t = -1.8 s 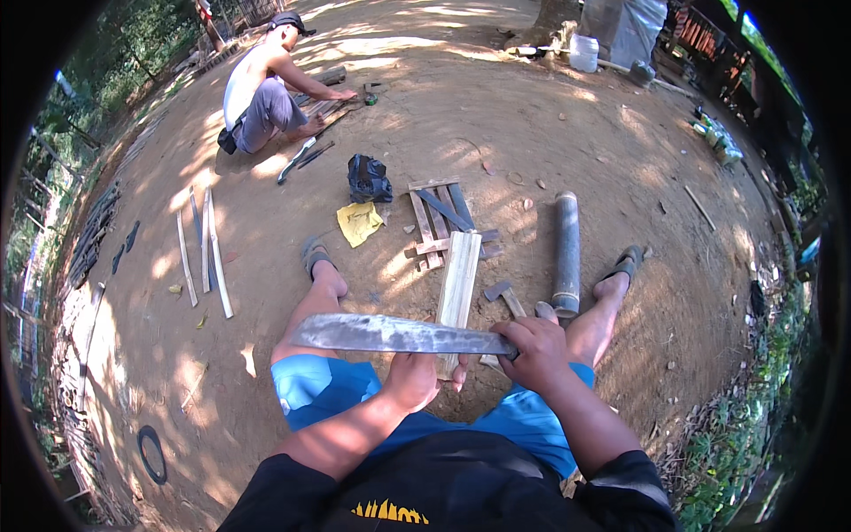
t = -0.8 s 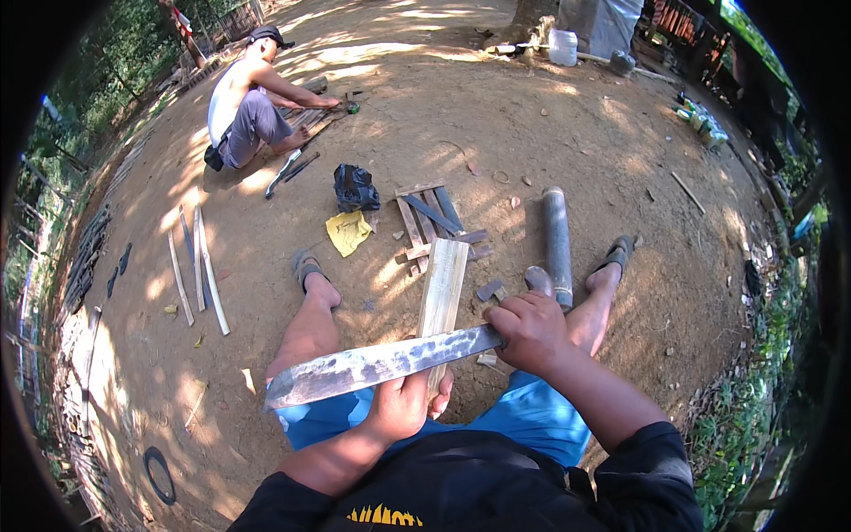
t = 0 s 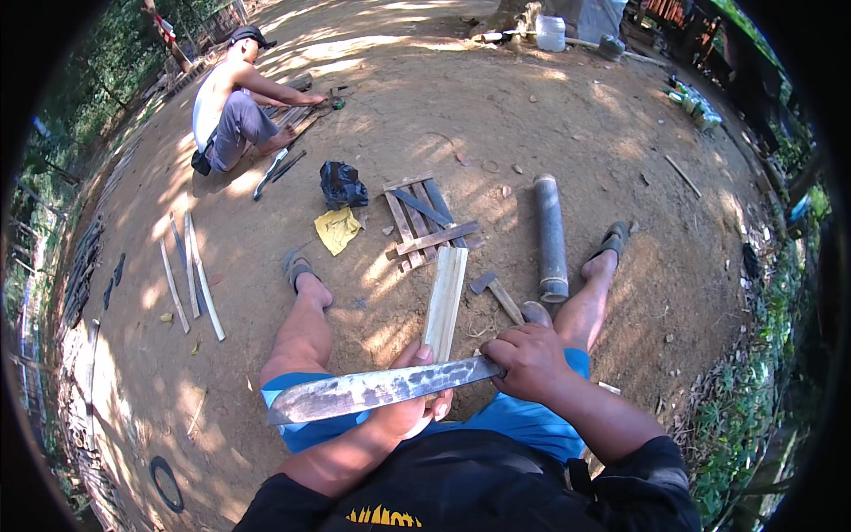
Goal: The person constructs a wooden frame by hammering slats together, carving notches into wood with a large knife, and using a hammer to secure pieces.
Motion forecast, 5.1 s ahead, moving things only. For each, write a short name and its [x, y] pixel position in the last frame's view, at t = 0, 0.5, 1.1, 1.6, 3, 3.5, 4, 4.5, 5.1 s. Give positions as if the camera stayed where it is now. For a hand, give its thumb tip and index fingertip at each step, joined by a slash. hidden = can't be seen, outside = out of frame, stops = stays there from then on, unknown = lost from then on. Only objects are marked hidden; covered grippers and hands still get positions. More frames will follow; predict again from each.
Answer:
large machete with wooden handle: [412, 382] [506, 190] [422, 378] [551, 203] [429, 368] [453, 307] [461, 307] [422, 365] [517, 231]
pale flat bamboo slat: [441, 319] [476, 394] [452, 320] [442, 332] [442, 322] [430, 329] [429, 319] [445, 326] [421, 333]
left hand: [420, 348]/[443, 352] [424, 401]/[451, 404] [432, 359]/[449, 359] [422, 375]/[442, 374] [446, 374]/[451, 380] [433, 382]/[440, 357] [434, 363]/[440, 345] [448, 391]/[451, 363] [428, 389]/[432, 364]
right hand: [495, 370]/[488, 351] [549, 258]/[553, 250] [508, 367]/[503, 345] [573, 291]/[574, 283] [503, 369]/[503, 354] [531, 295]/[534, 283] [528, 337]/[530, 321] [498, 356]/[501, 348] [568, 288]/[571, 276]

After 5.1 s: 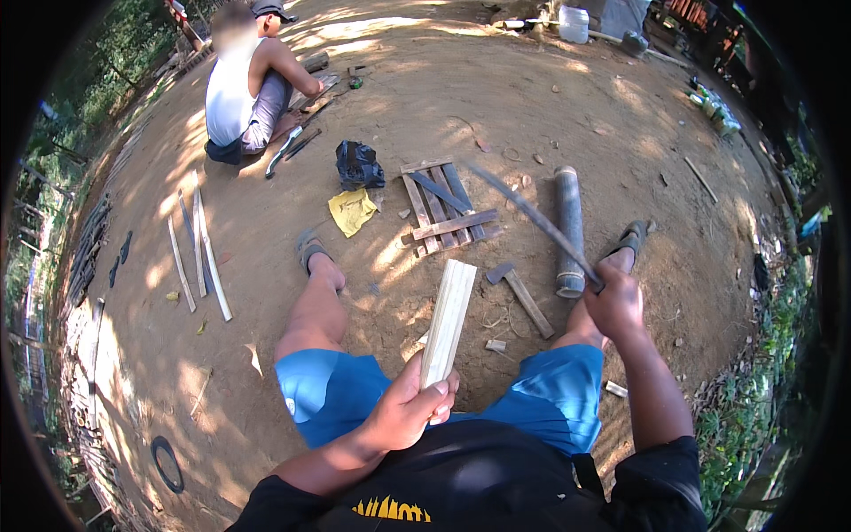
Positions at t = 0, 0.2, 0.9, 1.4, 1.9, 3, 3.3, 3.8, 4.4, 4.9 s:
large machete with wooden handle: [545, 223] [444, 354] [480, 287] [448, 343] [473, 301] [478, 328] [627, 216] [444, 375] [454, 342] [450, 376]
pale flat bamboo slat: [445, 327] [459, 319] [452, 334] [453, 319] [457, 339] [459, 335] [452, 347] [466, 337] [457, 334] [464, 337]
left hand: [450, 386]/[455, 360] [460, 379]/[466, 361] [450, 394]/[457, 358] [452, 384]/[457, 366] [450, 400]/[458, 363] [448, 391]/[455, 353] [442, 406]/[452, 364] [458, 398]/[464, 367] [449, 392]/[452, 349] [448, 392]/[454, 358]
right hand: [594, 286]/[598, 274] [524, 361]/[529, 349] [557, 285]/[562, 275] [529, 353]/[533, 341] [546, 304]/[549, 294] [555, 317]/[557, 305] [646, 275]/[646, 268] [525, 373]/[530, 365] [544, 352]/[548, 339] [532, 363]/[534, 357]

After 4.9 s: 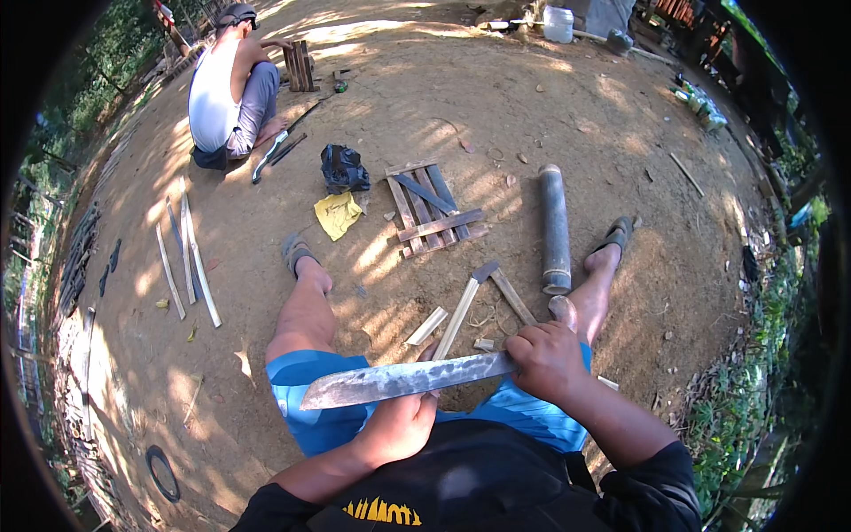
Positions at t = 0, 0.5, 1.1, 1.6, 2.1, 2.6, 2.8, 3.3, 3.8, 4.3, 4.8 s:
large machete with wooden handle: [436, 375] [583, 225] [435, 375] [582, 210] [421, 379] [413, 377] [413, 383] [554, 239] [441, 369] [520, 249] [466, 358]
pale flat bamboo slat: [449, 335] [449, 354] [457, 338] [453, 357] [452, 338] [454, 341] [457, 344] [458, 353] [439, 316] [459, 362] [444, 341]
left hand: [435, 390]/[440, 356] [431, 402]/[434, 357] [441, 393]/[441, 354] [432, 415]/[438, 365] [435, 391]/[437, 347] [429, 392]/[434, 347] [430, 397]/[436, 349] [428, 408]/[435, 359] [439, 379]/[426, 333] [440, 410]/[436, 360] [428, 384]/[451, 376]
right hand: [517, 360]/[519, 354] [614, 288]/[616, 281] [517, 367]/[521, 358] [606, 272]/[614, 268] [501, 375]/[502, 367] [497, 375]/[500, 365] [494, 379]/[496, 369] [588, 295]/[591, 285] [525, 375]/[521, 355] [576, 314]/[577, 304] [537, 376]/[537, 359]

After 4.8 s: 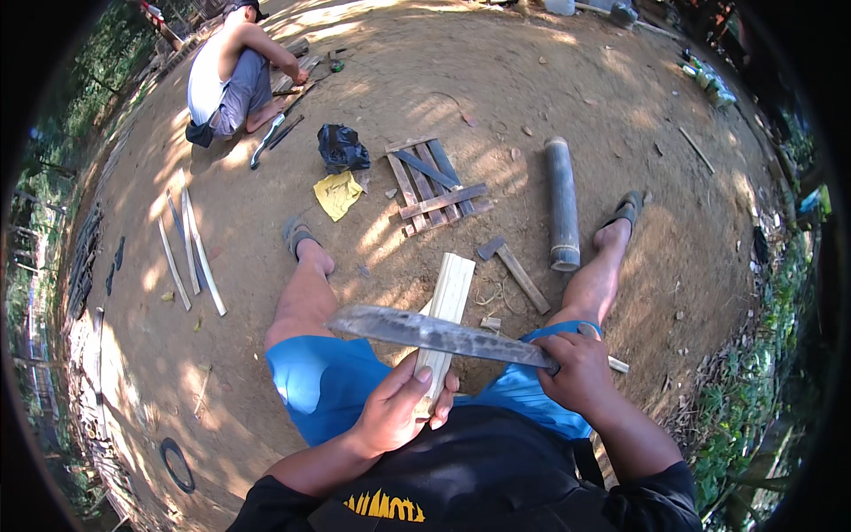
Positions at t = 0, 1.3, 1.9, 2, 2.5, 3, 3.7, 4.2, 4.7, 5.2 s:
large machete with wooden handle: [468, 342] [461, 362] [596, 212] [565, 204] [532, 224] [502, 248] [468, 234] [410, 294] [403, 298] [411, 303]
pale flat bamboo slat: [441, 327] [455, 329] [449, 342] [458, 344] [439, 274] [419, 283] [403, 288] [390, 287] [380, 277] [378, 283]
left hand: [426, 373]/[450, 364] [432, 381]/[455, 375] [428, 385]/[451, 385] [433, 375]/[456, 370] [333, 295]/[391, 281] [444, 308]/[443, 295] [394, 297]/[403, 296] [392, 292]/[392, 294] [379, 282]/[378, 285] [377, 288]/[378, 291]
right hand: [542, 361]/[542, 343] [539, 368]/[546, 355] [602, 299]/[599, 288] [555, 294]/[553, 285] [490, 310]/[499, 304] [467, 338]/[474, 318] [486, 292]/[491, 262] [452, 316]/[455, 312] [439, 311]/[439, 309] [447, 316]/[446, 314]

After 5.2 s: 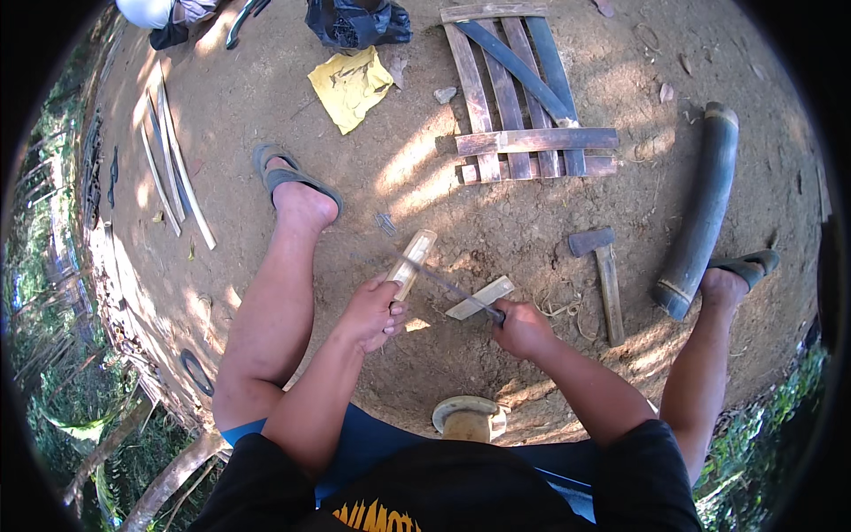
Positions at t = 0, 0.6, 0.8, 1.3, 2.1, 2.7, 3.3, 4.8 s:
large machete with wooden handle: [452, 286] [459, 277] [459, 272] [466, 273] [461, 274] [461, 276] [470, 274] [477, 263]
right hand: [497, 324]/[497, 314] [506, 327]/[507, 315] [507, 324]/[507, 312] [516, 319]/[516, 309] [513, 321]/[513, 310] [516, 329]/[514, 316] [515, 333]/[519, 323] [518, 319]/[523, 310]

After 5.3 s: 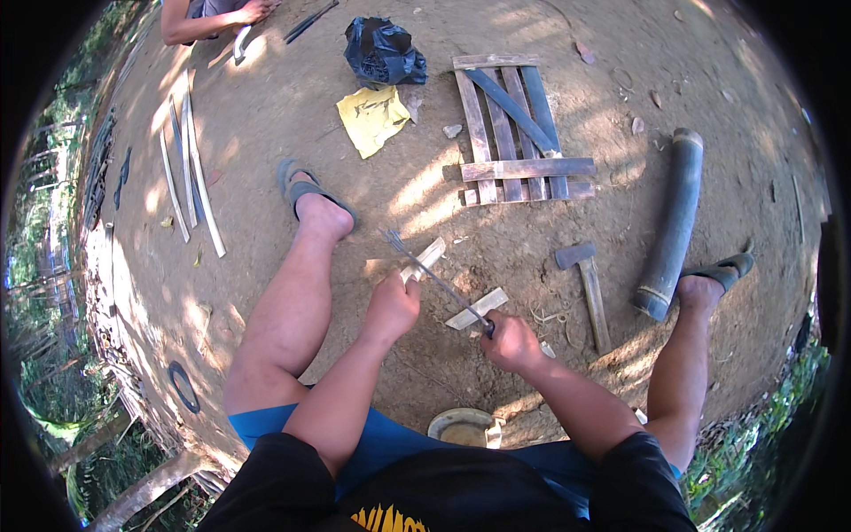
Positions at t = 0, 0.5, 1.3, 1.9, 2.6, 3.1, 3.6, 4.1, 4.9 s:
large machete with wooden handle: [449, 290] [470, 274] [466, 277] [444, 290] [474, 273] [466, 289] [488, 277] [506, 328] [513, 333]
pale flat bamboo slat: [418, 267] [422, 274] [419, 270] [419, 264] [421, 269] [425, 272] [413, 268] [467, 258] [521, 204]
left hand: [414, 279]/[404, 284] [419, 289]/[410, 289] [413, 283]/[403, 287] [413, 279]/[405, 283] [418, 283]/[409, 282] [417, 294]/[407, 284] [403, 283]/[394, 278] [437, 286]/[441, 257] [485, 203]/[477, 195]
right hand: [487, 336]/[491, 327] [500, 323]/[502, 313] [498, 325]/[501, 316] [483, 333]/[485, 320] [501, 329]/[505, 319] [508, 331]/[509, 319] [519, 327]/[526, 318] [524, 346]/[538, 319] [565, 208]/[573, 197]

